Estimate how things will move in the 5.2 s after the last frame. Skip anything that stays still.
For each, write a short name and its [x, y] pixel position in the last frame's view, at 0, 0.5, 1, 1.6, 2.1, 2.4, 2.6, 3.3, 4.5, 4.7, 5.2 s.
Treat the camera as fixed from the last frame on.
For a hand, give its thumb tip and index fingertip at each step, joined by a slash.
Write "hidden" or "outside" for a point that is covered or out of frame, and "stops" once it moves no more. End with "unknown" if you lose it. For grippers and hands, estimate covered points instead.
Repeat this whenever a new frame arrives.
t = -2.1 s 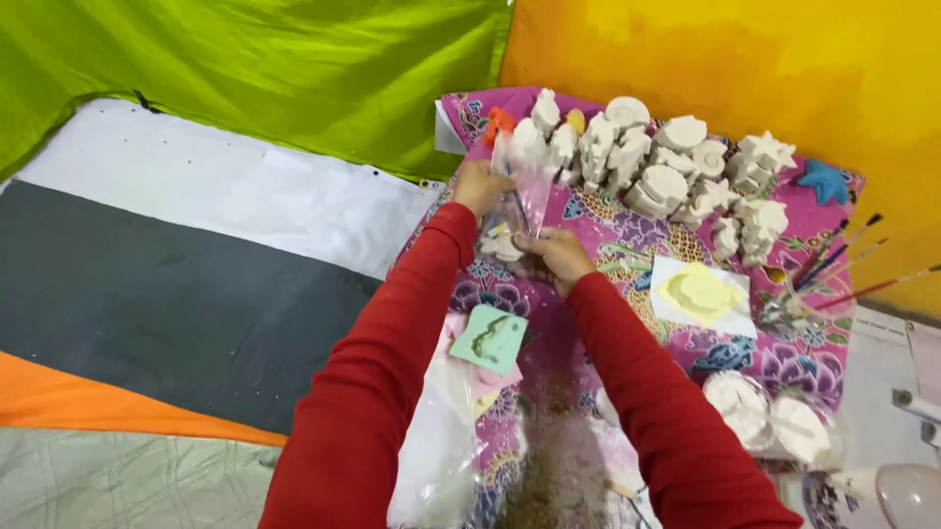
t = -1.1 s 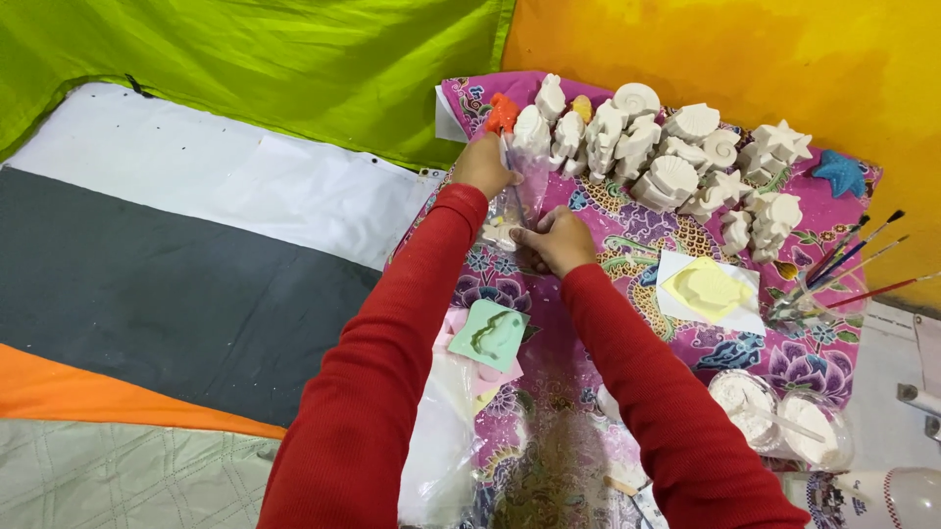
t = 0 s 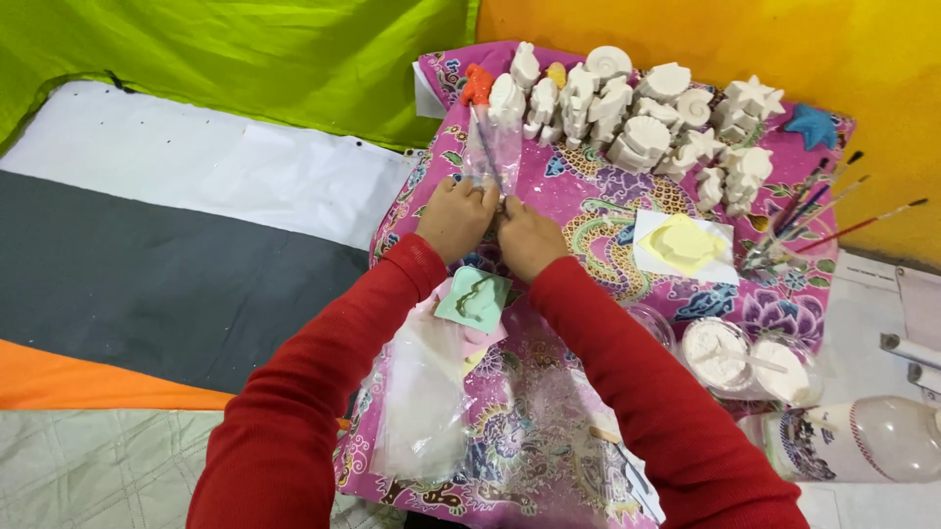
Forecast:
yellow silicone shell mold: [684, 244] [650, 248] [660, 240] [577, 289] [552, 308] hidden hidden hidden [575, 368] [566, 364] [569, 391]
white paper sheet: [685, 248] [644, 253] [652, 247] [562, 300] [535, 313] [564, 355] [560, 367] [591, 417] [626, 460] [681, 493] [668, 489]
white plaster scallop shell: hidden hidden hidden hidden hidden hidden hidden hidden [570, 361] [561, 353] [567, 388]
left hand: [482, 202]/[491, 185] [485, 207]/[495, 177] [529, 316]/[533, 304] [540, 301]/[548, 284] [524, 329]/[531, 313] [524, 344]/[520, 308] [540, 357]/[536, 343] [543, 403]/[560, 371] [538, 369]/[556, 344] [523, 337]/[552, 336] [539, 375]/[562, 373]
right hand: [510, 234]/[508, 224] [641, 223]/[653, 205] [670, 249]/[670, 216] [566, 313]/[578, 258] [542, 327]/[564, 274] [604, 343]/[575, 332] [586, 354]/[564, 349] [631, 404]/[640, 389] [655, 476]/[658, 468] [719, 495]/[727, 486] [674, 449]/[674, 420]

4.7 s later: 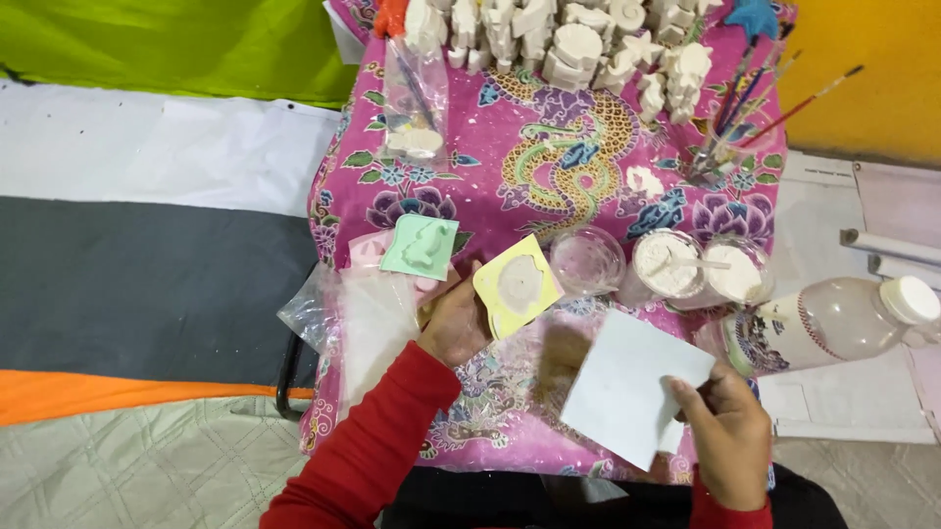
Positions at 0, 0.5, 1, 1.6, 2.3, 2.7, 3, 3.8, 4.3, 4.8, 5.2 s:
yellow silicone shell mold: [518, 285] [524, 312] [540, 302] [522, 292] [521, 293] [521, 293] [518, 291] [502, 287] stops
white paper sheet: [635, 388] [607, 377] [623, 379] stops
white plaster scallop shell: [519, 281] [527, 312] [541, 304] [522, 296] [523, 298] [522, 301] [518, 301] [512, 311] [514, 317] [528, 315] [540, 315]
left hand: [480, 270]/[509, 266] [498, 303]/[522, 299] [503, 290]/[515, 282] [487, 277]/[488, 296] [481, 276]/[494, 277] [477, 274]/[492, 275] [475, 273]/[494, 271] [489, 274]/[502, 287] [476, 276]/[494, 290] [479, 275]/[496, 277] [473, 271]/[491, 272]
right hand: [674, 387]/[683, 379] [626, 349]/[625, 323] [584, 312]/[582, 307] [562, 315]/[561, 303] [571, 311]/[565, 303] [572, 313]/[566, 306] [569, 311]/[563, 311] [500, 330]/[516, 284] [506, 337]/[526, 297] [513, 344]/[544, 292] [523, 342]/[557, 292]

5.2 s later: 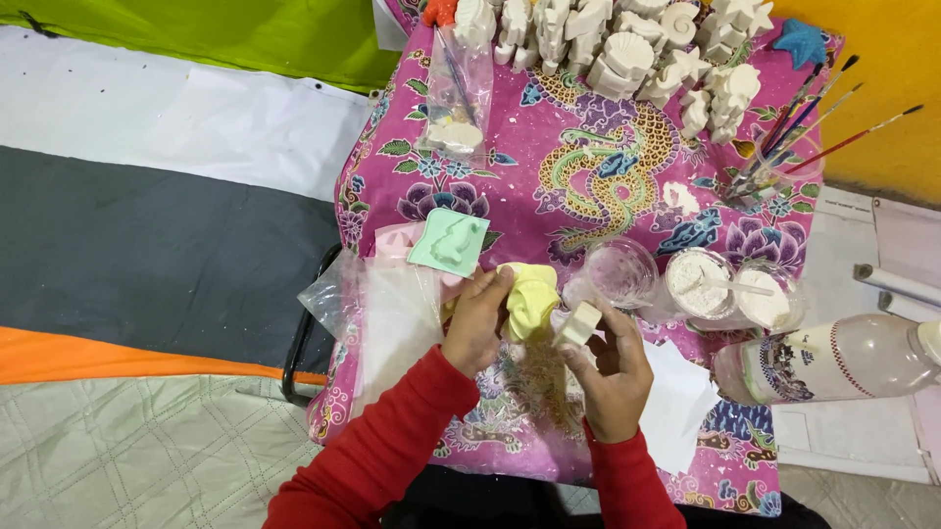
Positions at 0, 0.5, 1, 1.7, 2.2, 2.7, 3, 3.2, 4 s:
yellow silicone shell mold: [529, 297] [538, 294] [543, 304] [524, 300] [521, 313] [532, 329] [529, 367] [524, 360] [533, 320]
white plaster scallop shell: [578, 325] [595, 356] [604, 370] [571, 372] [576, 375] [596, 340] [591, 307] [594, 306] [663, 53]
left hand: [505, 273]/[522, 275] [518, 290]/[534, 267] [539, 313]/[540, 282] [514, 298]/[510, 275] [531, 300]/[537, 277] [548, 322]/[556, 298] [548, 347]/[555, 325] [537, 341]/[563, 313] [534, 295]/[539, 277]
right hand: [559, 351]/[597, 302] [610, 341]/[577, 319] [621, 357]/[566, 330] [579, 373]/[556, 326] [566, 392]/[546, 344] [593, 343]/[590, 301] [595, 318]/[605, 274] [599, 311]/[608, 275] [678, 57]/[706, 36]

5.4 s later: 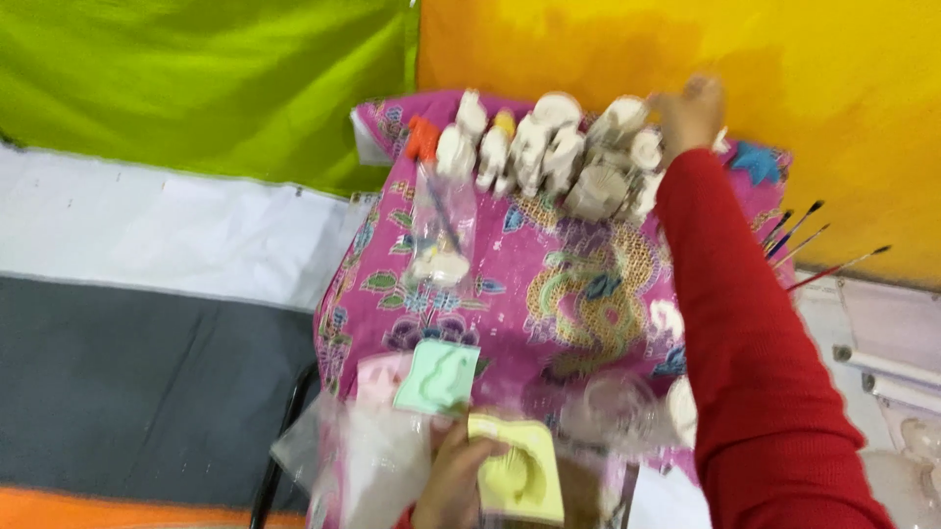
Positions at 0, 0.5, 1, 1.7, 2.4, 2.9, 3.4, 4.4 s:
yellow silicone shell mold: [516, 469] [505, 446] [552, 524] [431, 373] [442, 374] stops
white paper sheet: [665, 500] [665, 500] [665, 500] [665, 500] [665, 500] [665, 500] [665, 500] [704, 524]
stack of clear plastic bags: [376, 463] [376, 463] [376, 463] [382, 478] [378, 471] [376, 484] [377, 472] [377, 472]
left hand: [497, 451]/[503, 426] [490, 435]/[495, 414] [534, 516]/[537, 485] [387, 481]/[335, 434] [313, 453]/[297, 425] [344, 466]/[336, 428] [345, 473]/[319, 428] [582, 482]/[584, 473]
right hand: [659, 100]/[686, 79] [563, 439]/[575, 376] outside/[577, 501] [470, 393]/[446, 381] [424, 500]/[423, 485] outside outside [631, 527]/[639, 515]

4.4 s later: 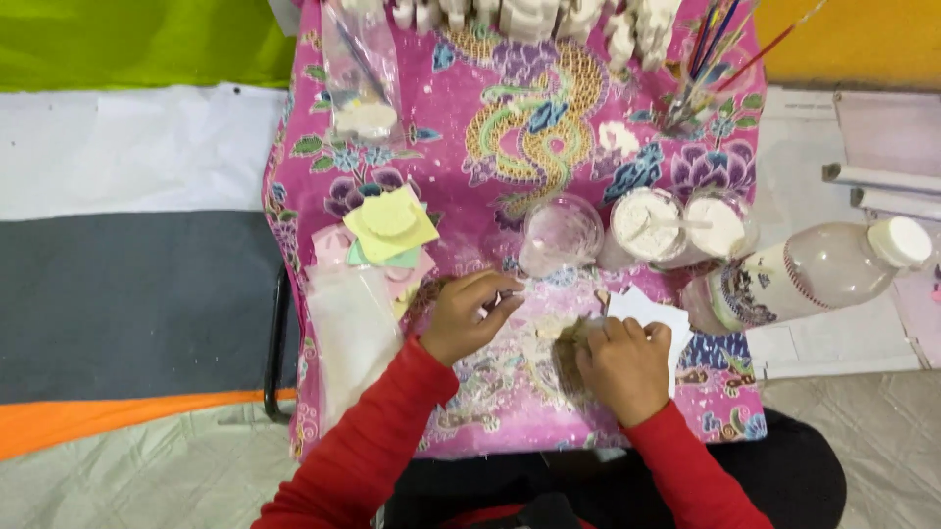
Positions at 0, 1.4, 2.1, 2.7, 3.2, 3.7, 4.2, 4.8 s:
white paper sheet: [648, 331] [621, 335] stops
white plaster spiral shell: hidden hidden hidden hidden outside outside outside [484, 75]
small gray sandpaper piece: hidden [605, 327] [606, 343] [604, 356] [605, 339] stops
left hand: [521, 296]/[522, 288] [531, 326]/[535, 297] [479, 273]/[482, 270] [485, 275]/[482, 261] [484, 263]/[494, 259] unknown
right hand: [585, 345]/[592, 334] [598, 336]/[602, 321] [622, 345]/[617, 341] [617, 375]/[619, 357] outside outside outside [482, 35]/[462, 61]

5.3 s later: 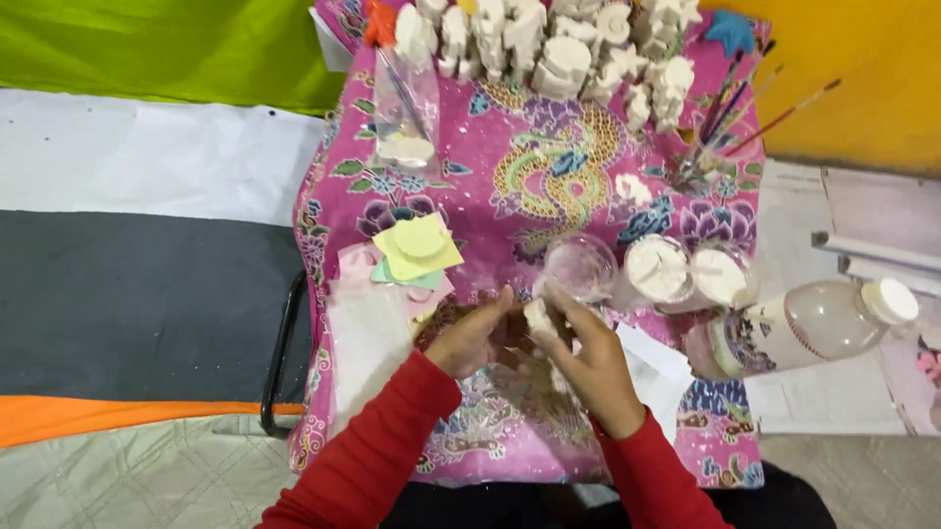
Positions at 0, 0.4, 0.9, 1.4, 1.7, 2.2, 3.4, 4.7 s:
white plaster spiral shell: [541, 319] [532, 321] [529, 318] [526, 325] [528, 329] [527, 335] [532, 374] [514, 359]
small gray sandpaper piece: [621, 371] [625, 370] [630, 369] [644, 353] [579, 354] [563, 357] stops
left hand: [506, 283]/[552, 317] [526, 322]/[536, 311] [524, 324]/[536, 307] [527, 334]/[536, 309] [528, 338]/[537, 314] [529, 343]/[537, 322] [533, 382]/[545, 360] [511, 367]/[529, 339]
right hand: [528, 337]/[545, 290] [584, 362]/[597, 310] [618, 383]/[644, 348] [663, 364]/[675, 357] [583, 357]/[598, 324] [560, 350]/[562, 341] [553, 353]/[562, 342] [558, 356]/[562, 351]

